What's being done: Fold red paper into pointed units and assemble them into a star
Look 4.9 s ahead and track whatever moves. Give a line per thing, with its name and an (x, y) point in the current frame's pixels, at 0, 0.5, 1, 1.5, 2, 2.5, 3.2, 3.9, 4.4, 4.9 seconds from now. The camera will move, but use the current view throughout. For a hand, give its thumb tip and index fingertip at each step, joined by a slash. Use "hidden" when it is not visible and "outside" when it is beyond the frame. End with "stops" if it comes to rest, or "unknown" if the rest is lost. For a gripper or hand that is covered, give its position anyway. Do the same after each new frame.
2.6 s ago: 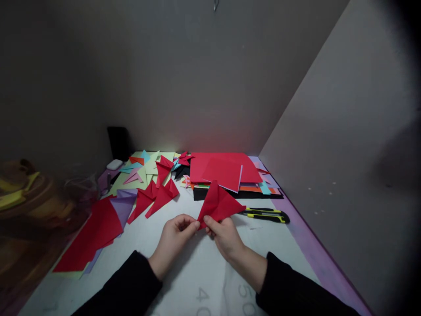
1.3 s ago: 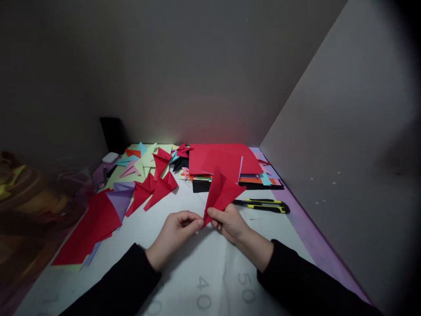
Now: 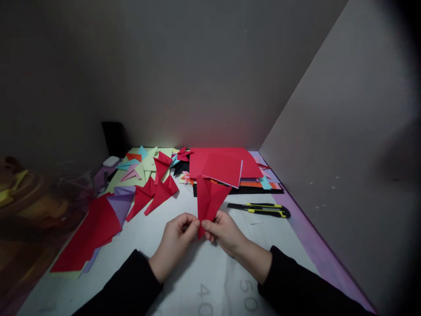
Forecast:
red folded paper unit: (210, 198) (208, 200) (212, 201) (210, 201) (202, 200) (188, 192) (192, 198) (185, 205) (180, 225) (197, 241)
left hand: (199, 220)/(198, 230) (199, 222)/(197, 230) (200, 228)/(199, 235) (200, 219)/(201, 222) (196, 216)/(197, 225) (182, 203)/(181, 215) (160, 190)/(162, 195) (184, 202)/(182, 200) (167, 191)/(161, 174) (198, 225)/(198, 231)
right hand: (201, 219)/(204, 225) (200, 222)/(204, 228) (201, 223)/(207, 226) (201, 220)/(204, 223) (198, 223)/(199, 225) (199, 231)/(205, 237) (197, 234)/(207, 239) (193, 234)/(200, 246) (204, 238)/(212, 246) (209, 211)/(215, 217)

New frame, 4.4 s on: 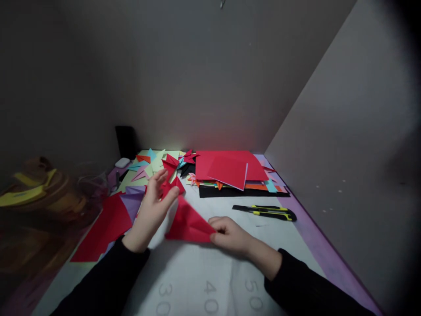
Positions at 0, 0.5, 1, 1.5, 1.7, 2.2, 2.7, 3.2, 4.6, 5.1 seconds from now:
red folded paper unit: (188, 223) (205, 239) (206, 220) (212, 215) (213, 214) (214, 212) (204, 236) (207, 221) (215, 201) (204, 217)
left hand: (177, 190)/(170, 175) (205, 224)/(205, 230) (197, 208)/(197, 203) (195, 221)/(203, 216) (193, 219)/(200, 217) (196, 221)/(196, 216) (205, 220)/(201, 211) (200, 224)/(206, 224) (197, 209)/(184, 209) (206, 219)/(199, 199)
right hand: (210, 237)/(219, 244) (215, 211)/(221, 217) (215, 220)/(207, 218) (218, 214)/(217, 212) (219, 214)/(218, 213) (218, 216)/(216, 215) (211, 233)/(205, 235) (212, 227)/(210, 229) (223, 203)/(234, 203) (211, 224)/(217, 217)

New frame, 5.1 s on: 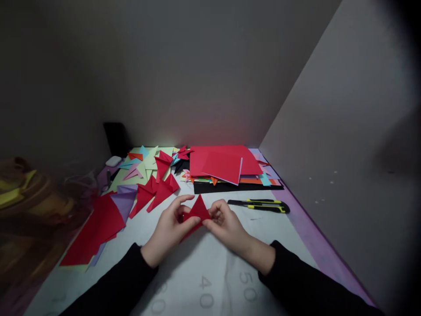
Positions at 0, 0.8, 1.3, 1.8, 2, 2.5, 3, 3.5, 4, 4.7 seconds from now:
red folded paper unit: (197, 214) (197, 216) (195, 216) (199, 219) (199, 223) (171, 196) (192, 207) (207, 206) (208, 210) (198, 194)
left hand: (199, 217)/(192, 196) (199, 213)/(192, 202) (198, 211)/(194, 208) (199, 216)/(183, 187) (199, 215)/(183, 190) (175, 191)/(164, 185) (183, 200)/(175, 190) (191, 211)/(190, 201) (195, 217)/(196, 202) (187, 201)/(184, 214)
right hand: (205, 221)/(211, 213) (208, 212)/(211, 218) (206, 212)/(208, 217) (205, 214)/(212, 221) (204, 220)/(213, 225) (196, 235)/(203, 240) (209, 213)/(208, 208) (213, 204)/(211, 201) (211, 210)/(214, 195) (214, 203)/(215, 197)

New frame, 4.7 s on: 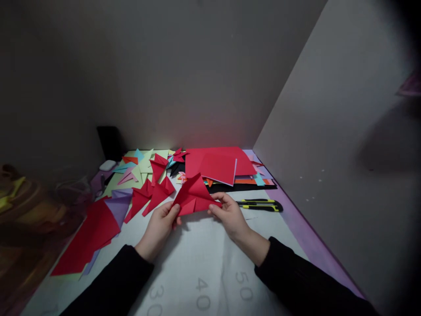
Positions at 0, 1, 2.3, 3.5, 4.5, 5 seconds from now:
red folded paper unit: (194, 197) (191, 210) (196, 227) (196, 213) (195, 217) (203, 233)
left hand: (182, 204)/(180, 217) (186, 208)/(190, 209) (190, 224)/(199, 222) (201, 221)/(187, 202) (202, 220)/(185, 202) (198, 224)/(197, 223)
right hand: (209, 205)/(211, 198) (208, 208)/(208, 204) (203, 219)/(198, 222) (207, 220)/(201, 220) (205, 224)/(201, 227) (204, 225)/(199, 228)

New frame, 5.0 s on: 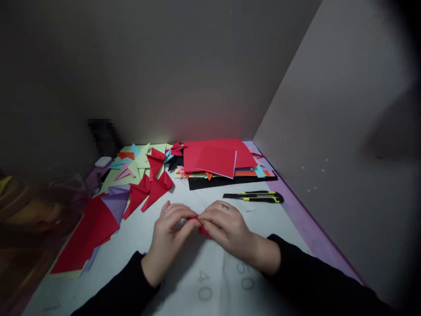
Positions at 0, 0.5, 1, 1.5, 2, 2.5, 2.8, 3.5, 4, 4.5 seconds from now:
red folded paper unit: (203, 228) (199, 216) (199, 220) (200, 228) (199, 228) (196, 224) (199, 226) (203, 219) (198, 221) (185, 207)
left hand: (197, 218)/(196, 217) (190, 211)/(189, 216) (192, 211)/(193, 217) (197, 217)/(199, 225) (195, 215)/(195, 222) (193, 226)/(193, 211) (192, 228)/(194, 210) (190, 214)/(184, 195) (198, 213)/(194, 217) (182, 200)/(177, 209)
right hand: (203, 220)/(198, 223) (205, 214)/(199, 210) (203, 212)/(197, 210) (205, 215)/(200, 217) (204, 218)/(197, 211) (204, 219)/(201, 212) (201, 218)/(202, 224) (201, 209)/(211, 214) (196, 213)/(204, 217) (188, 234)/(198, 243)

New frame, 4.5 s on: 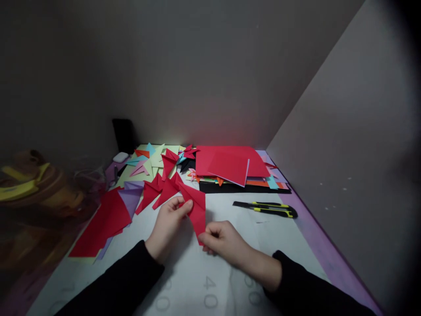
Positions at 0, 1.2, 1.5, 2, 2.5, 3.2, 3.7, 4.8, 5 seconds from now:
red folded paper unit: (196, 209) (205, 213) (130, 163) (128, 180) (134, 180) (141, 172) stops
stack of red and purple paper squares: (230, 167) (230, 167) (230, 167) (230, 167) (230, 167) (230, 167) (227, 164) (205, 205) (207, 208)
left hand: (195, 201)/(189, 210) (205, 212)/(193, 221) (127, 170)/(121, 183) (120, 174)/(117, 174) (128, 183)/(124, 176) (130, 169)/(131, 165) (201, 223)/(204, 225) (191, 199)/(193, 196) (193, 200)/(194, 195)
right hand: (197, 237)/(207, 247) (218, 207)/(221, 220) (216, 210)/(210, 221) (207, 218)/(206, 229) (204, 226)/(207, 235) (204, 226)/(206, 235) (219, 178)/(220, 164) (229, 194)/(223, 200) (232, 200)/(217, 198)

